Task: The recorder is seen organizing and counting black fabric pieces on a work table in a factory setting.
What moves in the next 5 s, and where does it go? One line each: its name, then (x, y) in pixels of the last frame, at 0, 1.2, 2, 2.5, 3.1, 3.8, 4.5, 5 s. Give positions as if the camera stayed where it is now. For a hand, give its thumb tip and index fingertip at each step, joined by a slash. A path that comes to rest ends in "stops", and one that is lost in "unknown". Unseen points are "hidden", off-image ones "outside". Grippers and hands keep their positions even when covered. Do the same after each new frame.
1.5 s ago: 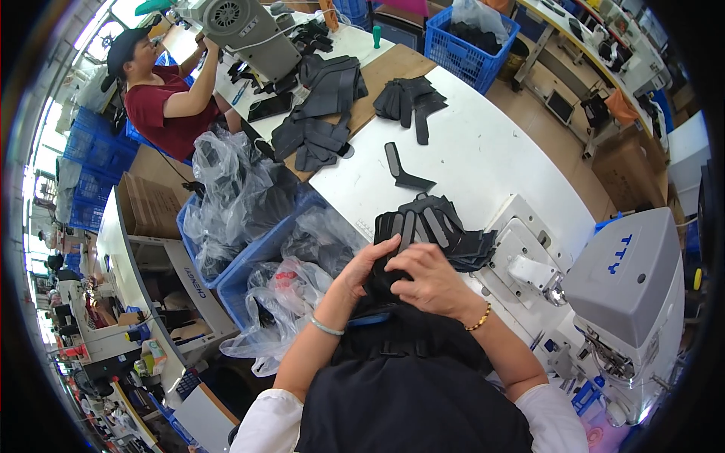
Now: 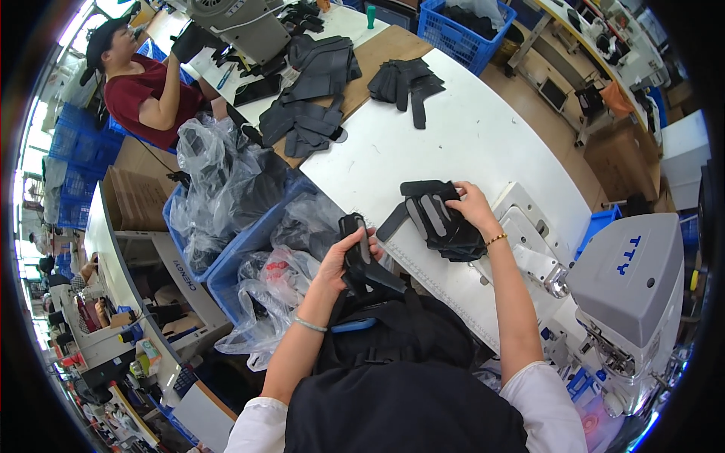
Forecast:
small stack of black fabric pieces: (362, 260) (354, 260) (337, 250) (358, 248) (351, 181) (370, 170) stops
single black and gray fabric piece: (392, 222) (392, 222) (416, 162) (372, 236) hidden hidden hidden hidden
large bundle of black fabric pieces: (443, 221) (443, 225) (450, 232) (450, 232) (447, 220) (474, 214) (454, 241) (453, 244)
thin rubber band: hidden hidden hidden hidden hidden (476, 226) (454, 258) (466, 267)
left hand: (360, 229)/(373, 231) (371, 243)/(370, 244) (342, 227)/(350, 223) (361, 228)/(373, 230) (374, 189)/(370, 170) (390, 192)/(397, 163) (429, 221)/(437, 240) (435, 222)/(457, 229)
right hand: (449, 201)/(455, 185) (455, 243)/(464, 241) (411, 170)/(407, 165) (378, 243)/(384, 238) (444, 256)/(467, 220) (472, 230)/(468, 214) (462, 268)/(439, 253) (470, 275)/(479, 263)

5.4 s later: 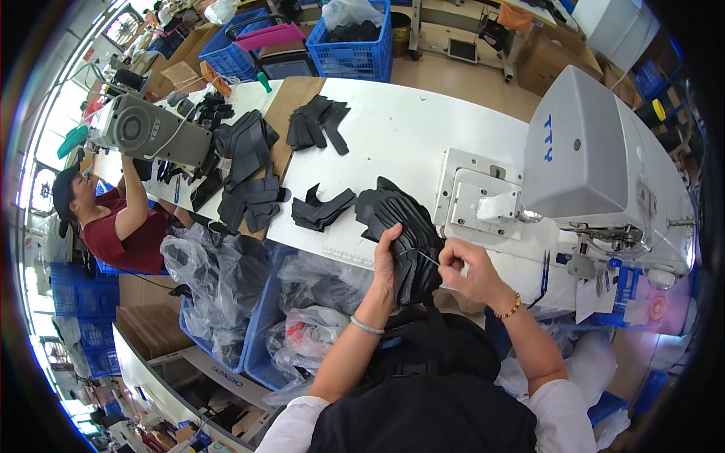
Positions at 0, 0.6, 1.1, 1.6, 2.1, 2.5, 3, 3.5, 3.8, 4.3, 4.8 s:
large bundle of black fabric pieces: (406, 236) (409, 244) (396, 230) (410, 212) (429, 204) stops
thick stack of black fabric pieces: hidden hidden hidden hidden hidden hidden (377, 219) (392, 279) (388, 297) (386, 301) (366, 307)
thin rubber band: (423, 256) (427, 276) (475, 263) (509, 252) stops
left hand: (399, 225)/(418, 220) (395, 229)/(417, 227) (379, 215)/(394, 210) (419, 212)/(422, 212) (432, 216)/(402, 208) (430, 213)/(420, 225) (374, 221)/(385, 219) (393, 298)/(400, 288) (396, 304)/(388, 290) (392, 313)/(388, 302) (374, 306)/(370, 298)
right hand: (439, 274)/(443, 268) (446, 285)/(449, 281) (459, 289)/(462, 291) (439, 230)/(444, 218) (430, 228)/(447, 223) (410, 246)/(423, 219) (396, 249)/(390, 224) (381, 278)/(410, 236) (397, 276)/(398, 257) (410, 293)/(404, 273) (421, 289)/(417, 270)

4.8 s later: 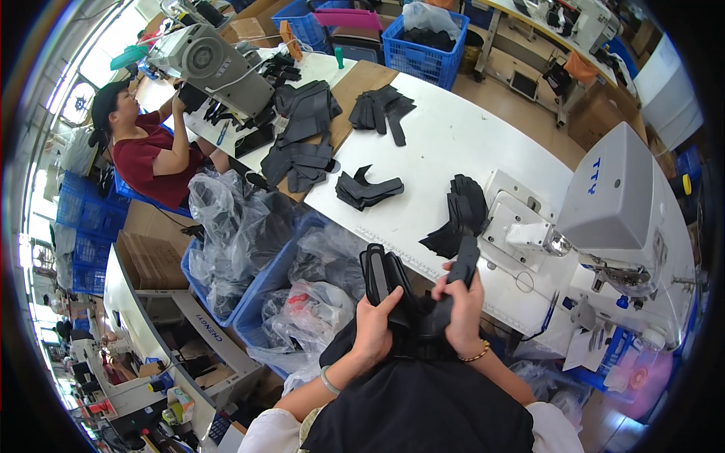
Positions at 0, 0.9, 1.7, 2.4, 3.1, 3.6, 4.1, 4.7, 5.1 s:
thick stack of black fabric pieces: (392, 289) (412, 285) (416, 299) (432, 302) (428, 301) (395, 269) (390, 277) (400, 279) (396, 278)
left hand: (400, 290)/(397, 282) (433, 314)/(411, 275) (401, 316)/(434, 301) (422, 313)/(437, 315) (441, 341)/(450, 318) (418, 290)/(418, 275) (411, 304)/(411, 287) (409, 295)/(412, 277) (397, 293)/(402, 275)
right hand: (449, 285)/(449, 266) (433, 258)/(415, 261) (419, 249)/(420, 231) (433, 266)/(429, 240) (413, 286)/(412, 262) (435, 281)/(439, 236) (423, 277)/(425, 236) (415, 280)/(437, 260) (414, 280)/(434, 262)

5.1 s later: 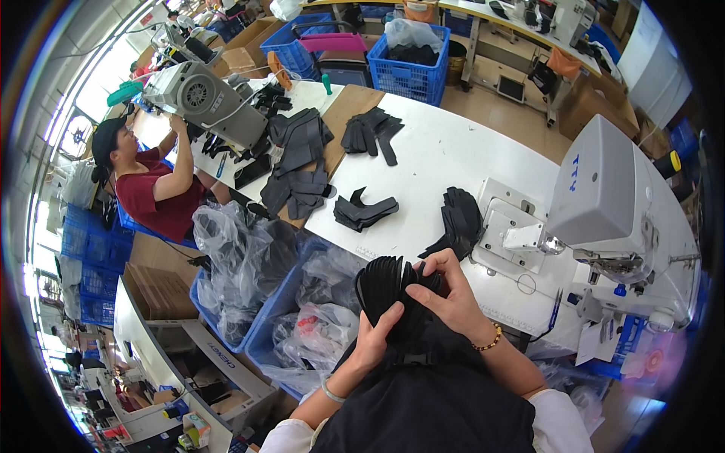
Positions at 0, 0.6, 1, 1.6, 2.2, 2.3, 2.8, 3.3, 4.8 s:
thick stack of black fabric pieces: (393, 292) (395, 292) (399, 294) (402, 293) (409, 297) (412, 298) (412, 299) (417, 302) (392, 301)
left hand: (396, 305)/(400, 289) (393, 300)/(404, 292) (397, 304)/(406, 291) (399, 304)/(409, 293) (397, 307)/(411, 301) (398, 307)/(413, 305) (398, 309)/(409, 323) (387, 300)/(414, 316) (371, 294)/(393, 299)
right hand: (409, 292)/(427, 273) (418, 286)/(410, 249) (409, 292)/(424, 268) (424, 284)/(419, 249) (415, 292)/(429, 267) (406, 290)/(430, 267) (422, 284)/(416, 256) (430, 287)/(419, 275) (424, 255)/(422, 253)

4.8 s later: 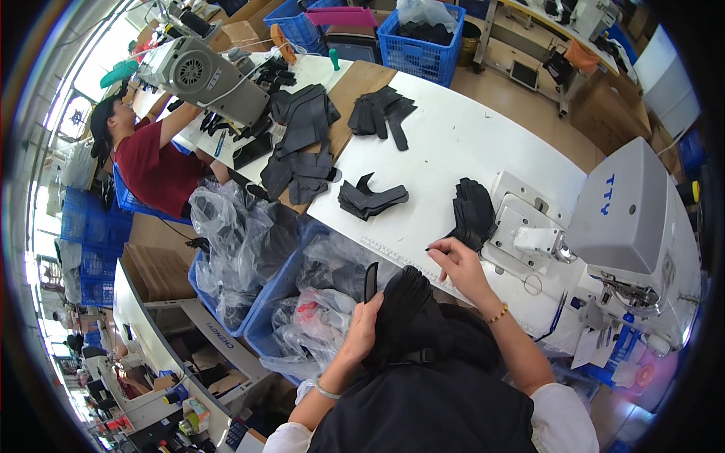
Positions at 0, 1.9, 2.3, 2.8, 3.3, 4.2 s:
thick stack of black fabric pieces: (399, 304) (369, 326) (342, 314) (310, 307) (357, 294) (392, 290)
a few black fabric pieces: hidden hidden (361, 191) (403, 275) (378, 298) hidden
left hand: (377, 297)/(400, 300) (346, 317)/(378, 318) (321, 305)/(354, 313) (317, 312)/(331, 312) (362, 300)/(378, 281) (400, 294)/(405, 282)
right hand: (435, 254)/(431, 251) (396, 206)/(390, 193) (384, 209)/(380, 206) (431, 288)/(426, 275) (398, 296)/(402, 287) (388, 278)/(382, 276)

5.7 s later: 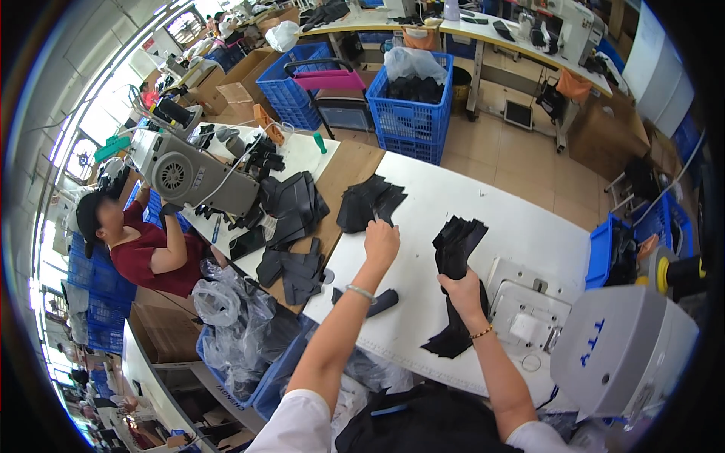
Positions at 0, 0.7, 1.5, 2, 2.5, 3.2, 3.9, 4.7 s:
large bundle of black fabric pieces: (459, 326) (459, 326) (459, 326) (459, 326) (459, 326) (458, 308) (457, 308) (433, 339)
thick stack of black fabric pieces: (457, 249) (438, 220) (388, 200) stops
left hand: (397, 231)/(383, 226) (391, 207)/(382, 213) (362, 208)/(348, 199) (329, 259)/(326, 251) (430, 329)/(424, 315) (457, 308)/(442, 303) (462, 311)/(446, 308) (424, 324)/(449, 320)
right hand: (440, 278)/(448, 270) (420, 238)/(431, 234) (371, 213)/(390, 206) (401, 230)/(414, 222) (479, 336)/(490, 326) (462, 309)/(478, 306) (463, 307)/(461, 309) (430, 357)/(451, 325)

